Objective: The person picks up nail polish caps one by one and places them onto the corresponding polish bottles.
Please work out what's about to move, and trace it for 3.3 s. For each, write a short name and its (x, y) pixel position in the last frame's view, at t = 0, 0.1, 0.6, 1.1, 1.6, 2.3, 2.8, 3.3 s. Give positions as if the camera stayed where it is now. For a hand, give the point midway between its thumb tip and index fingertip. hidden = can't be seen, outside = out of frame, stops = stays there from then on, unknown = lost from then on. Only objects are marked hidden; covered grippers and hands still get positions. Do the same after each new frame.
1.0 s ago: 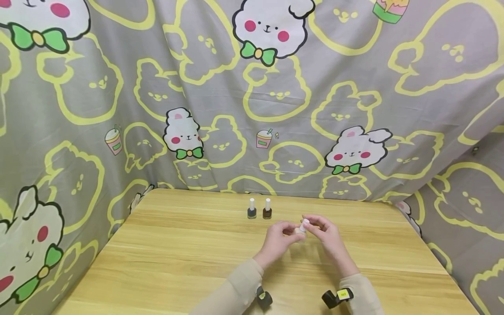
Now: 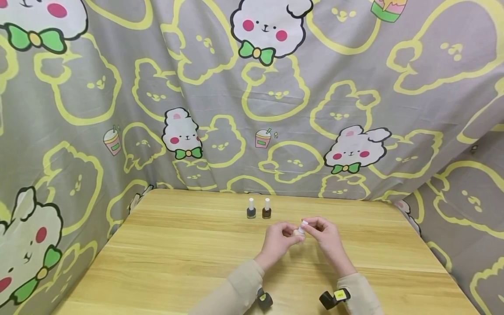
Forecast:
pale nail polish bottle: (299, 233) (299, 233) (298, 231) (295, 229) (290, 224) (292, 218) stops
white nail polish cap: (303, 225) (303, 225) (302, 224) (299, 222) (294, 217) (294, 210) stops
left hand: (302, 236) (302, 237) (301, 234) (299, 230) (294, 225) (295, 218) stops
right hand: (304, 225) (303, 225) (304, 223) (313, 218) (321, 216) (328, 216) stops

